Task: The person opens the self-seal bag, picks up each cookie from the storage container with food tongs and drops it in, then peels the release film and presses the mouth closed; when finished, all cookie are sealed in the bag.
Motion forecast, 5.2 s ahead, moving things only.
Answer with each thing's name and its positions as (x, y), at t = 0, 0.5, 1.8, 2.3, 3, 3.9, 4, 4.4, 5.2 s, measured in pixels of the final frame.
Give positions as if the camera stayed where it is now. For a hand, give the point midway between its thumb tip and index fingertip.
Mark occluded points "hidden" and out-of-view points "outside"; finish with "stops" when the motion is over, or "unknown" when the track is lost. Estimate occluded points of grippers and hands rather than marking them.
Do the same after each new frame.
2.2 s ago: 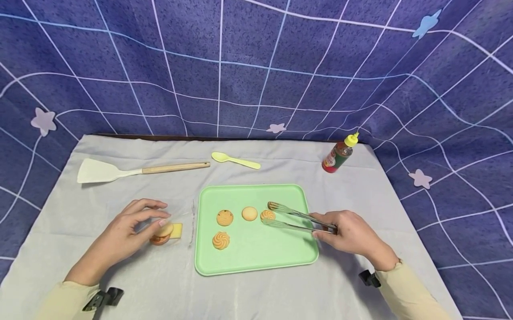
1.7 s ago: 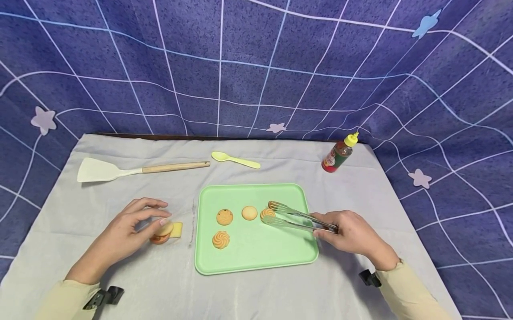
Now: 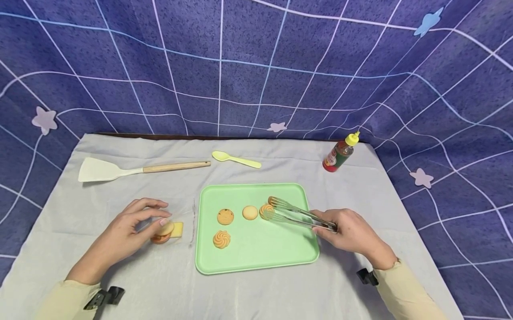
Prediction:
metal food tongs: (301, 217) (299, 218) (250, 216) (214, 218) (197, 216) (284, 219) (286, 218) (284, 215) (280, 216)
ridged golden cookie: (267, 212) (266, 212) (212, 210) (177, 218) hidden hidden hidden hidden hidden
right hand: (306, 222) (304, 223) (255, 221) (221, 221) (208, 220) (287, 222) (290, 222) (287, 219) (283, 219)

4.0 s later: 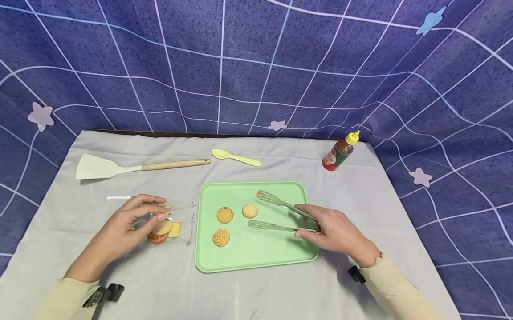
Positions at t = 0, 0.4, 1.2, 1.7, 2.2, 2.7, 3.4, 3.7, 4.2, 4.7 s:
metal food tongs: (286, 217) (284, 214) (280, 214) (290, 204) (285, 205) (282, 204) (277, 205) (258, 210) (211, 219) (202, 219)
plain pale round cookie: (250, 211) (250, 211) (249, 212) (254, 201) (254, 201) (253, 200) (247, 203) (227, 210) (181, 222) (171, 221)
right hand: (290, 221) (287, 218) (283, 217) (292, 208) (286, 209) (285, 208) (279, 209) (262, 214) (217, 222) (207, 225)

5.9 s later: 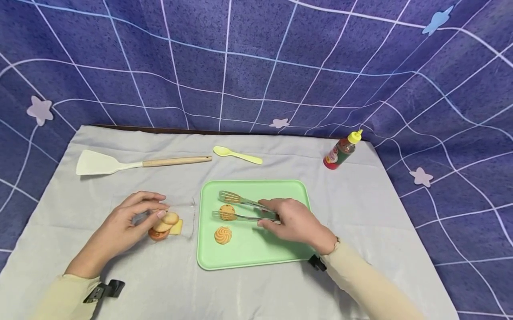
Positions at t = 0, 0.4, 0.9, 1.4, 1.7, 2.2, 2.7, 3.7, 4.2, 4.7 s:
metal food tongs: (249, 211) (255, 211) (273, 205) (265, 207) (261, 207) (265, 202) (261, 204) (244, 207) (209, 217) (213, 213)
chocolate chip cookie: (228, 212) (227, 212) (231, 206) (231, 206) (231, 205) (233, 200) (233, 200) (216, 206) (181, 219) (173, 231)
right hand: (251, 214) (261, 215) (276, 208) (268, 211) (264, 209) (270, 206) (264, 207) (249, 210) (217, 218) (220, 219)

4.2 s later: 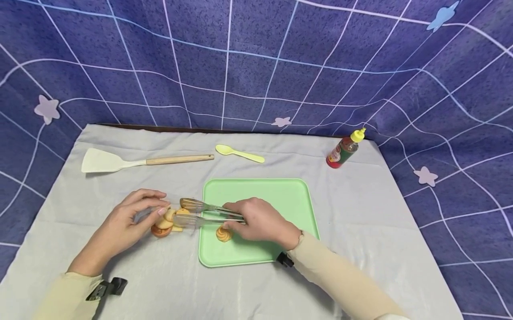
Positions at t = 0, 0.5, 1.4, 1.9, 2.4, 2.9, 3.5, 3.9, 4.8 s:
metal food tongs: (211, 214) (215, 211) (256, 230) (265, 222) (266, 222) (260, 222) (252, 220) stops
chocolate chip cookie: (183, 216) (175, 228) stops
swirl butter cookie: (224, 233) (224, 233) (225, 232) (230, 221) (230, 221) (230, 222) (221, 221) (220, 219) (220, 215)
right hand: (218, 216) (221, 216) (258, 232) (270, 224) (270, 223) (264, 224) (257, 223) stops

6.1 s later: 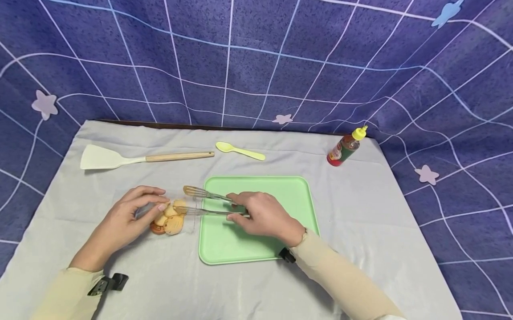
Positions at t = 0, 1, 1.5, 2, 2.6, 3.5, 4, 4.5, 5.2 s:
metal food tongs: (214, 205) (342, 212) (343, 223) stops
swirl butter cookie: (180, 206) (195, 209) stops
thin release film strip: (204, 217) (204, 217) (204, 217) (204, 217) (204, 217) (204, 217) (204, 217) (204, 217) (198, 229)
left hand: (160, 205) (164, 206) (164, 206) (166, 206) (166, 207) (179, 187) (188, 193) (185, 195) (187, 202)
right hand: (221, 208) (334, 205) (338, 214) (337, 206) (210, 219) (174, 237) (175, 238) (184, 209) (190, 199)

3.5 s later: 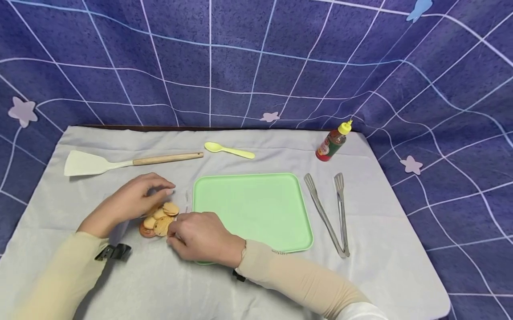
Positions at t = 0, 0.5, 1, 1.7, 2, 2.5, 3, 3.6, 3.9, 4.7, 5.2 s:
clear self-seal bag: (159, 220) (159, 221) (158, 222) (161, 225) (161, 225) (162, 225) (165, 222) (169, 221) stops
thin release film strip: (187, 207) (187, 207) (187, 207) (181, 230) (183, 229) (183, 230) (196, 211) (216, 271) (219, 291) (236, 285) (236, 285)
left hand: (167, 189) (177, 195) (174, 197) (176, 204) (177, 204) (176, 204) (174, 201) (176, 196) stops
right hand: (164, 240) (165, 241) (173, 211) (179, 201) (180, 200) (189, 203) (207, 211) (236, 279) (245, 312) (232, 246) (193, 240)

